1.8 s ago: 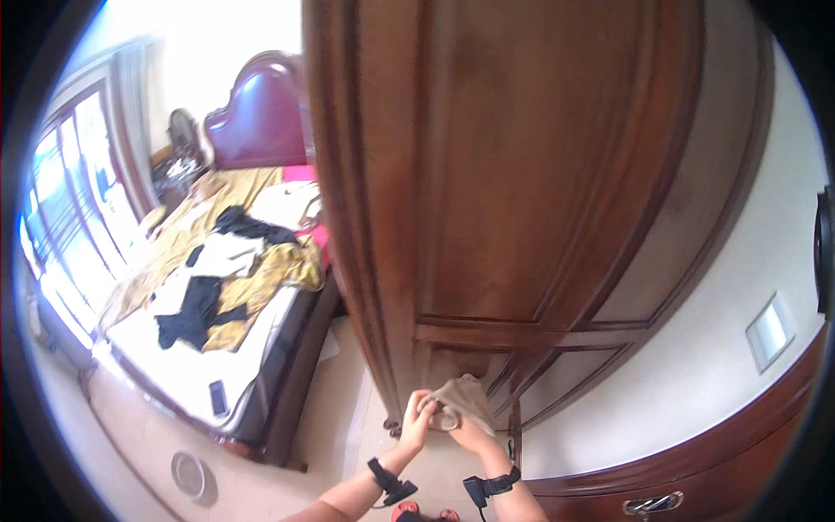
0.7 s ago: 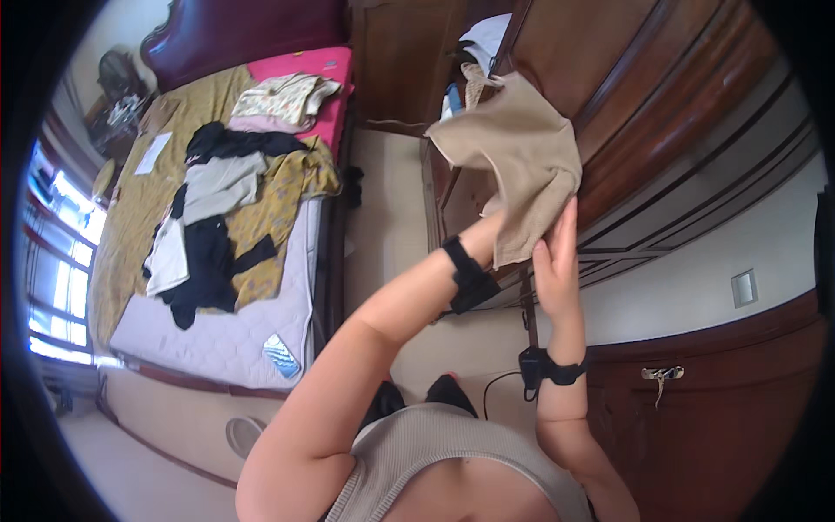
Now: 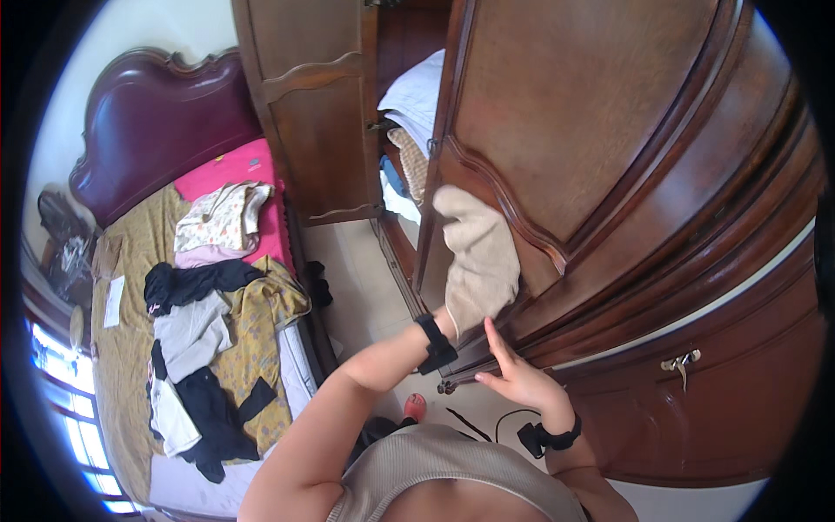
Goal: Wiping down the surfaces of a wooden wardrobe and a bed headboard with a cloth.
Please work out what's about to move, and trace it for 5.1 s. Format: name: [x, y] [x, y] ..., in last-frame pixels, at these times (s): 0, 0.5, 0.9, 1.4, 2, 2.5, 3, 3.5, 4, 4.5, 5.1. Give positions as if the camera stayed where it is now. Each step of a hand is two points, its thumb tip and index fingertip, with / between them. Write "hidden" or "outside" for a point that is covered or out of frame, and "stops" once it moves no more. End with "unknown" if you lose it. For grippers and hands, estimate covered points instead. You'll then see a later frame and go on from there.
beige cloth: [479, 258] [505, 284] [460, 188] [578, 88] [483, 148] [533, 54] [512, 291] [514, 316] [462, 302] [488, 241] [473, 319]
left hand: [501, 301]/[506, 281] [510, 302]/[534, 303] [477, 244]/[491, 225] [591, 74]/[614, 55] [507, 157]/[505, 121] [568, 99]/[563, 50] [538, 274]/[563, 297] [514, 305]/[534, 319] [458, 309]/[474, 315] [504, 267]/[532, 246] [480, 311]/[493, 328]
right hand: [479, 380]/[489, 325] [500, 320]/[510, 285] [407, 240]/[425, 192] [547, 246]/[584, 188] [585, 254]/[621, 211] [554, 304]/[584, 273] [526, 323]/[562, 307] [486, 326]/[515, 311] [433, 314]/[456, 302] [446, 282]/[483, 280] [441, 329]/[471, 337]

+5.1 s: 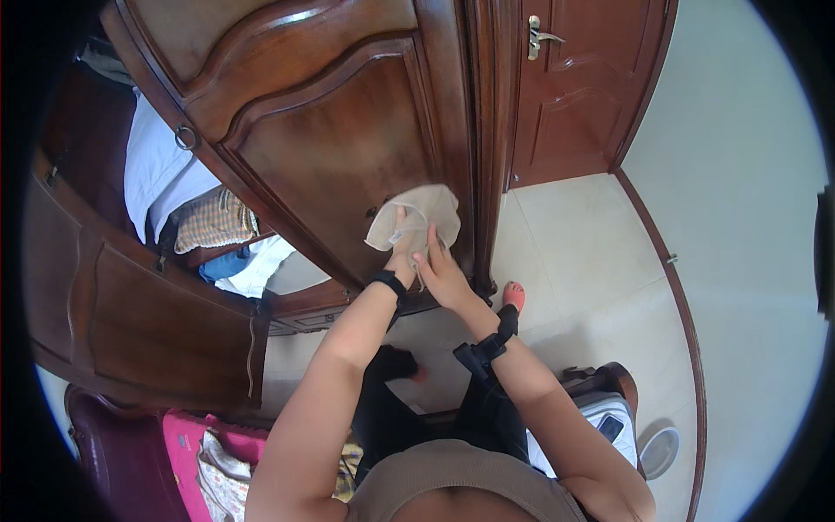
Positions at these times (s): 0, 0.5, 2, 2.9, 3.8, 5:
beige cloth: [415, 218] [440, 105] [286, 183] [362, 282] [438, 288] [473, 47]
left hand: [408, 208]/[433, 201] [427, 118]/[447, 97] [310, 182]/[293, 169] [392, 291]/[383, 277] [469, 300]/[464, 286] [310, 165]/[274, 141]
right hand: [416, 257]/[436, 226] [425, 161]/[439, 100] [314, 228]/[317, 204] [377, 302]/[384, 292] [452, 300]/[448, 281] [472, 49]/[490, 15]

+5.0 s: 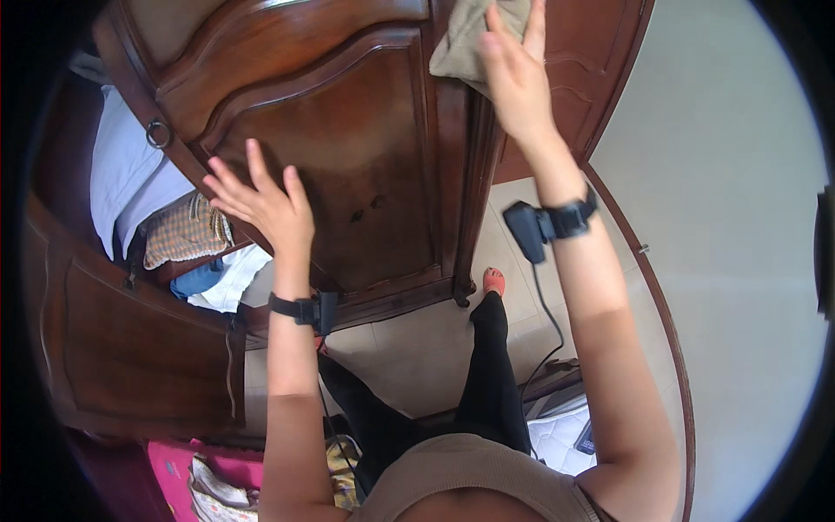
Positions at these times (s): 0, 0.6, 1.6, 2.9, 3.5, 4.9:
beige cloth: [476, 42] [489, 194] [449, 116] [358, 326] [333, 333] [163, 240]
wooden wardrobe door with ring handle: [130, 346] [130, 346] [130, 346] [85, 335] [103, 280] [169, 240]
right hand: [478, 43]/[494, 10] [474, 207]/[486, 200] [415, 132]/[425, 94] [360, 289]/[354, 295] [352, 320]/[331, 303] [284, 202]/[253, 191]

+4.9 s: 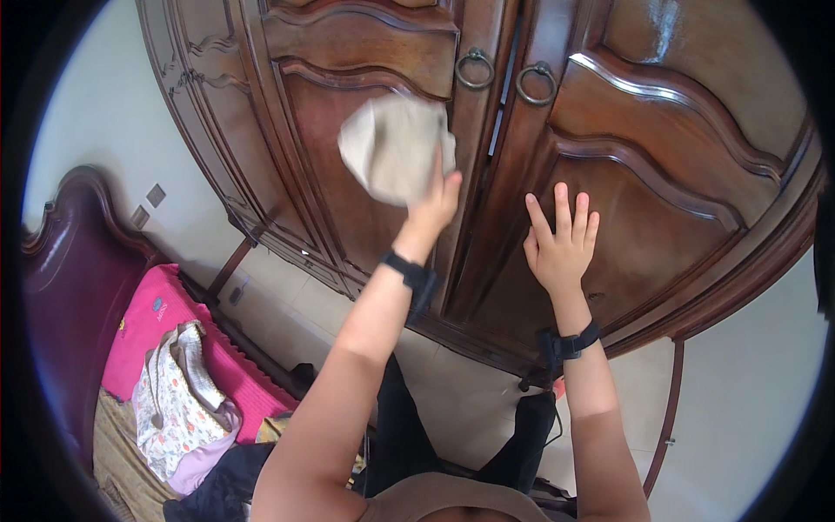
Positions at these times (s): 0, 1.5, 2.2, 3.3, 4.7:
beige cloth: [394, 147] [342, 247] [422, 304] [502, 333] [551, 255]
left hand: [461, 175]/[433, 135] [356, 228]/[342, 226] [386, 283]/[401, 281] [471, 318]/[502, 316] [581, 244]/[568, 197]
right hand: [539, 228]/[529, 198] [553, 231]/[548, 196] [553, 231]/[557, 195] [530, 357]/[537, 331] [587, 321]/[590, 292]

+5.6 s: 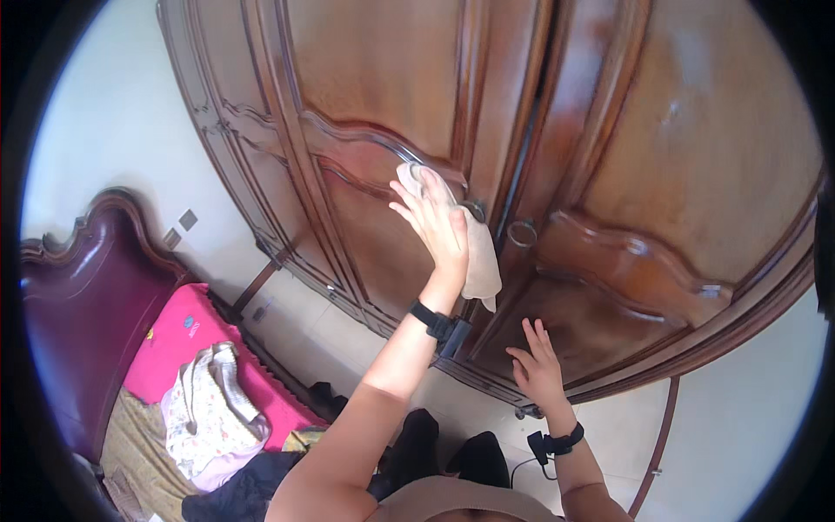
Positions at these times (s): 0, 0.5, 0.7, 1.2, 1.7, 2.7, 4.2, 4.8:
beige cloth: [459, 235] [381, 214] [365, 224] [290, 159] [257, 126] [229, 127] [215, 174] [266, 160]
left hand: [474, 210]/[427, 173] [379, 192]/[348, 172] [373, 214]/[343, 197] [294, 158]/[265, 143] [249, 122]/[243, 112] [226, 118]/[223, 112] [225, 154]/[228, 146] [244, 169]/[264, 157]
right hand: [521, 363]/[513, 352] [400, 285]/[400, 237] [383, 291]/[385, 251] [299, 186]/[302, 156] [255, 146]/[252, 121] [214, 151]/[212, 137] [224, 196]/[226, 199] [248, 171]/[251, 149]

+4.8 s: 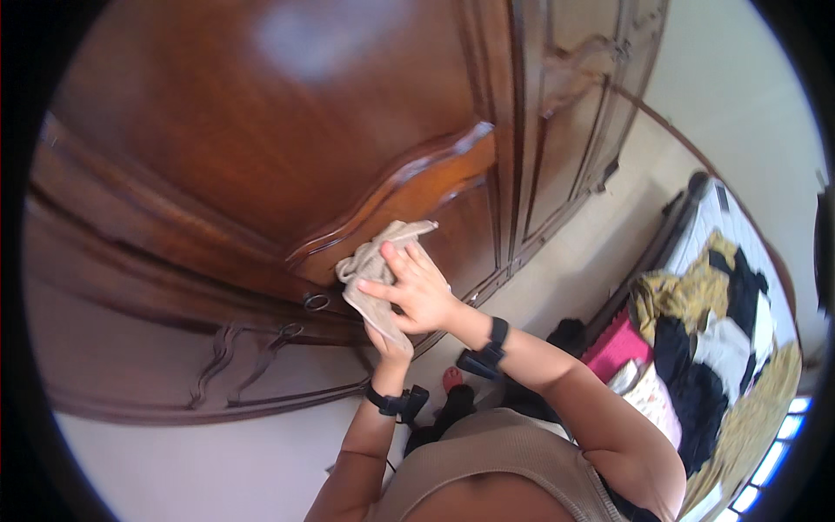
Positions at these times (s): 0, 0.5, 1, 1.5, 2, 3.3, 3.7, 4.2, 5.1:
beige cloth: [381, 271] [456, 280] [425, 236] [479, 283] [437, 239] [412, 307] [483, 275] [438, 329] [392, 302]
left hand: [375, 320]/[357, 286] [453, 312]/[457, 288] [400, 318]/[407, 302] [411, 297]/[424, 281] [408, 301]/[390, 269] [375, 352]/[378, 339] [376, 356]/[390, 355] [387, 361]/[391, 363] [413, 346]/[410, 328]
right hand: [382, 314]/[356, 290] [412, 295]/[425, 279] [390, 274]/[395, 230] [472, 261]/[486, 262] [402, 263]/[435, 226] [377, 337]/[378, 313] [477, 267]/[486, 263] [441, 319]/[429, 319] [399, 332]/[381, 302]

